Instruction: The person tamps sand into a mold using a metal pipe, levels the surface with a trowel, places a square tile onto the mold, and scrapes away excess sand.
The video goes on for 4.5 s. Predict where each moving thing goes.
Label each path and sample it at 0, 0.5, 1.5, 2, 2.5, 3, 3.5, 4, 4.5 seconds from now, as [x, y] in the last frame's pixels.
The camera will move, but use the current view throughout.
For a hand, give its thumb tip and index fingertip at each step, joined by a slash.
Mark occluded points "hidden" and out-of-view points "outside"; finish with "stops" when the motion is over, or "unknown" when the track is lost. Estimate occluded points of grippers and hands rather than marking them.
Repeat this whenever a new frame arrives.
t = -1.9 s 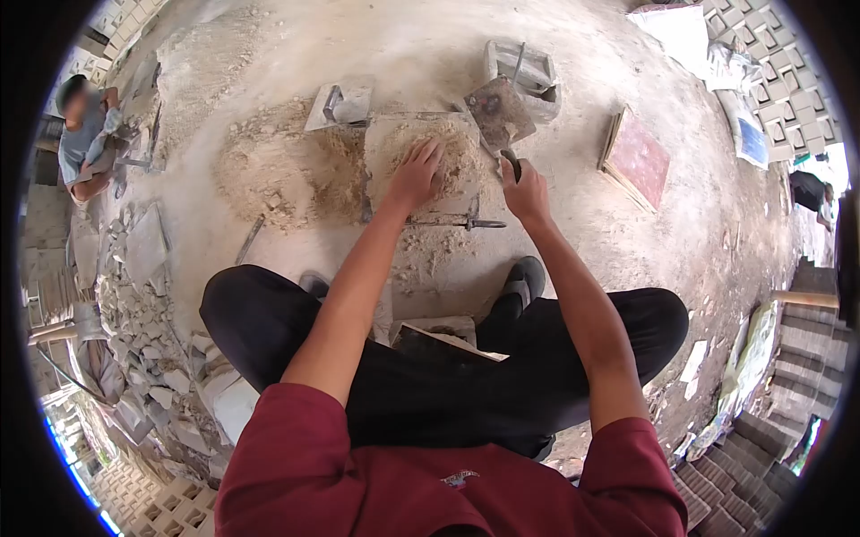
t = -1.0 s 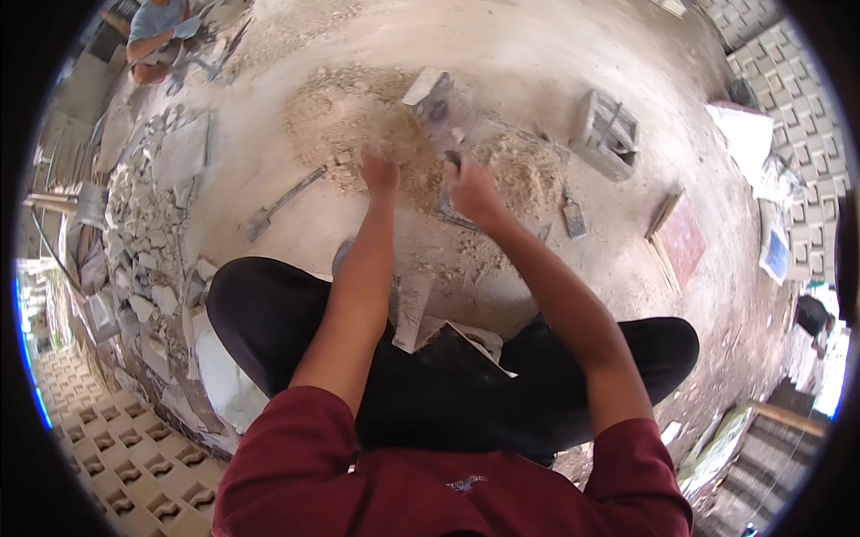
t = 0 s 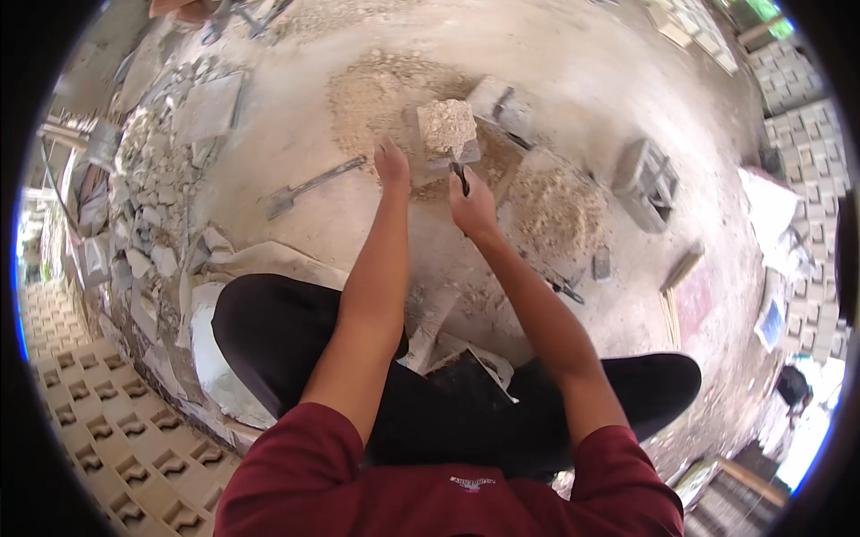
square-bladed metal trowel: [447, 145] [591, 225] [640, 220] [653, 217] [670, 238] [660, 224] [658, 220] [647, 225] [601, 221]
left hand: [383, 132]/[392, 132] [545, 173]/[541, 160] [589, 182]/[568, 153] [586, 260]/[602, 233] [609, 227]/[611, 196] [585, 230]/[593, 200] [570, 204]/[560, 170] [557, 213]/[562, 195] [539, 207]/[539, 188]
right hand: [456, 174]/[459, 169] [588, 255]/[594, 241] [628, 269]/[637, 254] [640, 261]/[649, 248] [652, 277]/[662, 265] [647, 264]/[656, 253] [643, 263]/[652, 251] [632, 263]/[639, 254] [577, 266]/[588, 254]

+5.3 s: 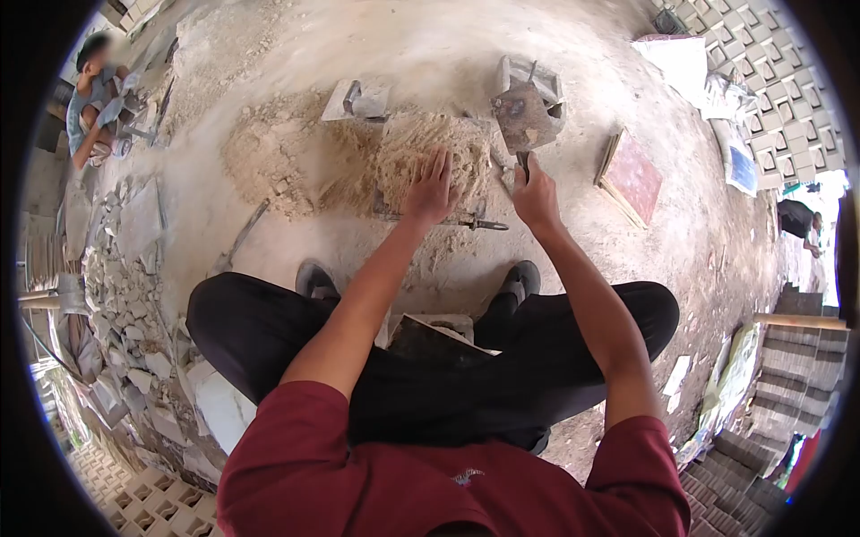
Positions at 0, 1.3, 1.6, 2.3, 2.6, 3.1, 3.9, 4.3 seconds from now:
square-bladed metal trowel: [523, 121] [491, 123] [490, 126] [469, 118] [478, 124] [492, 128] [498, 127] [505, 127]
left hand: [463, 186]/[448, 151] [428, 150]/[413, 127] [410, 163]/[398, 138] [396, 166]/[393, 155] [396, 157]/[392, 155] [409, 163]/[404, 158] [427, 191]/[412, 163] [472, 196]/[457, 163]
right hand: [518, 167]/[528, 154] [497, 164]/[505, 152] [491, 166]/[501, 155] [475, 162]/[483, 149] [482, 166]/[493, 152] [496, 169]/[504, 157] [502, 166]/[509, 152] [508, 168]/[514, 155]

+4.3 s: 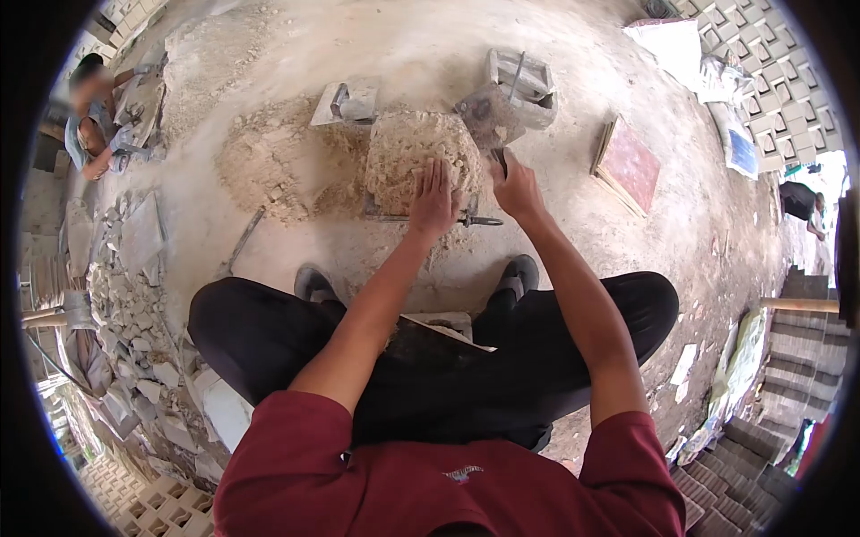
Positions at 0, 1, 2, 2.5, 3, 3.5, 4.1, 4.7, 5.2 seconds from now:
square-bladed metal trowel: [490, 121] [509, 125] [498, 104] [499, 118] stops
metal pipe tamper: hidden hidden hidden hidden hidden hidden hidden [75, 128] [141, 149]
left hand: [462, 193]/[445, 161] [479, 129]/[472, 102] [427, 136]/[412, 111] [472, 100]/[469, 88] [326, 39]/[324, 36] unknown
right hand: [496, 163]/[502, 149] [511, 162]/[520, 153] [493, 133]/[505, 141] [497, 153]/[502, 153] [427, 48]/[432, 45] unknown

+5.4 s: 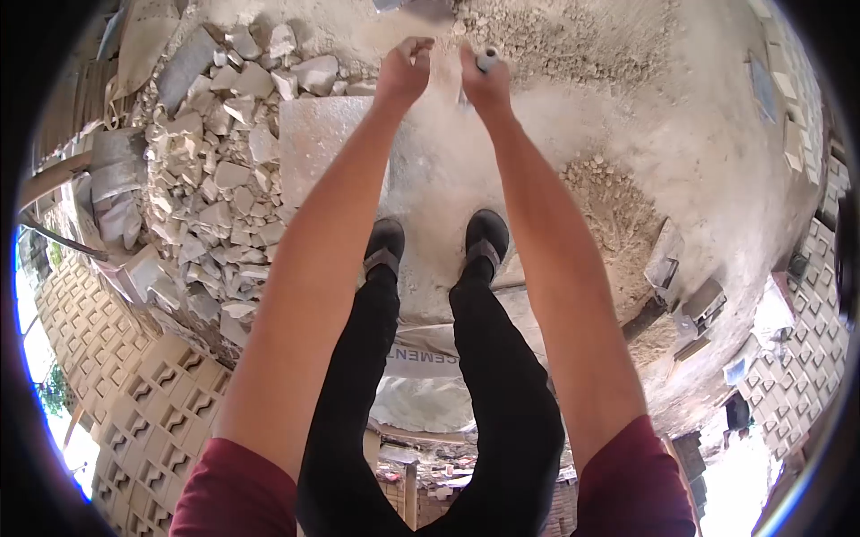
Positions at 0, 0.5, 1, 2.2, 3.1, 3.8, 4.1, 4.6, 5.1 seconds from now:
metal pipe tamper: [481, 66] hidden hidden hidden [710, 439] [690, 399] [692, 398] [697, 387] [684, 384]

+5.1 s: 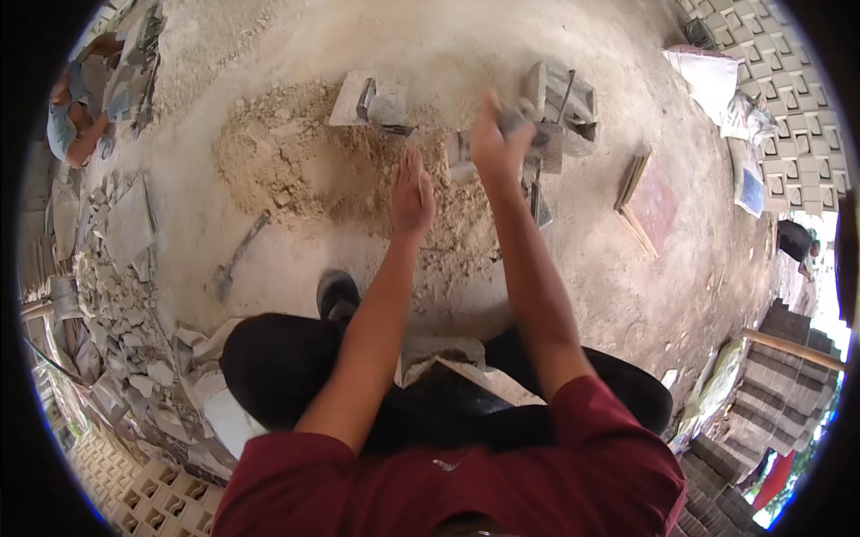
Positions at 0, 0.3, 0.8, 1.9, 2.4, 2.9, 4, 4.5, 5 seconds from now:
metal pipe tamper: [489, 137] [485, 135] [453, 106] [535, 119] [544, 138] [516, 165] [548, 128] [549, 173] [537, 218]
left hand: [425, 173]/[417, 150] [425, 172]/[417, 150] [397, 164]/[392, 145] [424, 166]/[410, 146] [429, 166]/[413, 146] [437, 178]/[425, 153] stops
right hand: [481, 95]/[476, 130] [472, 94]/[464, 126] [433, 75]/[432, 100] [529, 84]/[522, 109] [544, 104]/[538, 124] [508, 138]/[501, 162] [547, 92]/[536, 112] [552, 140]/[542, 167] [541, 184]/[530, 210]

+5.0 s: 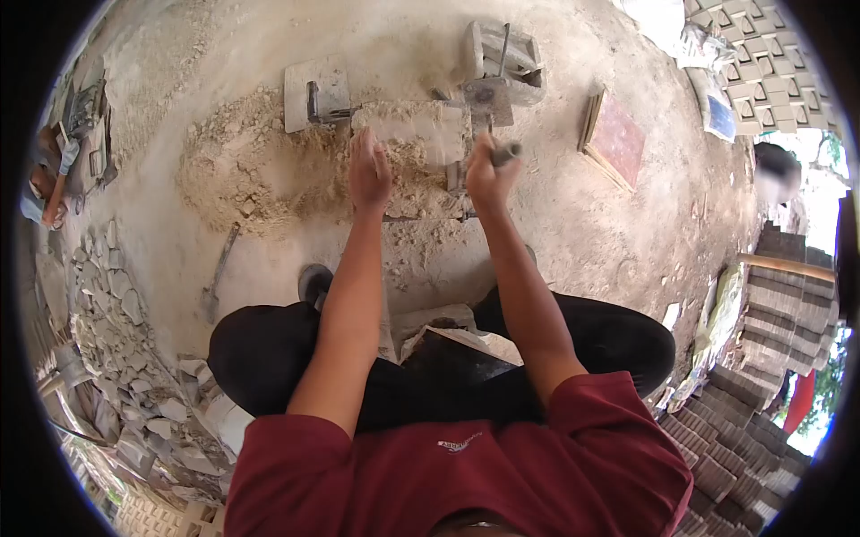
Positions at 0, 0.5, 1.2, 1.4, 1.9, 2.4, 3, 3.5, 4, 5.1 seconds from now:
metal pipe tamper: [485, 164] [459, 185] [398, 176] [371, 180] [373, 170] [422, 137] [465, 117] [420, 112] [387, 119] [379, 143]
left hand: [379, 145]/[368, 128] [355, 165]/[348, 152] [333, 173]/[341, 155] [323, 181]/[339, 160] [336, 173]/[351, 170] [346, 170]/[334, 152] [351, 165]/[336, 150] [351, 173]/[339, 153] [346, 174]/[338, 156] [340, 178]/[333, 161]
right hand: [482, 130]/[477, 158] [460, 158]/[457, 188] [391, 140]/[396, 175] [360, 157]/[366, 184] [360, 135]/[362, 159] [428, 92]/[427, 133] [451, 82]/[449, 104] [414, 89]/[416, 113] [362, 105]/[372, 124] [375, 104]/[378, 137]

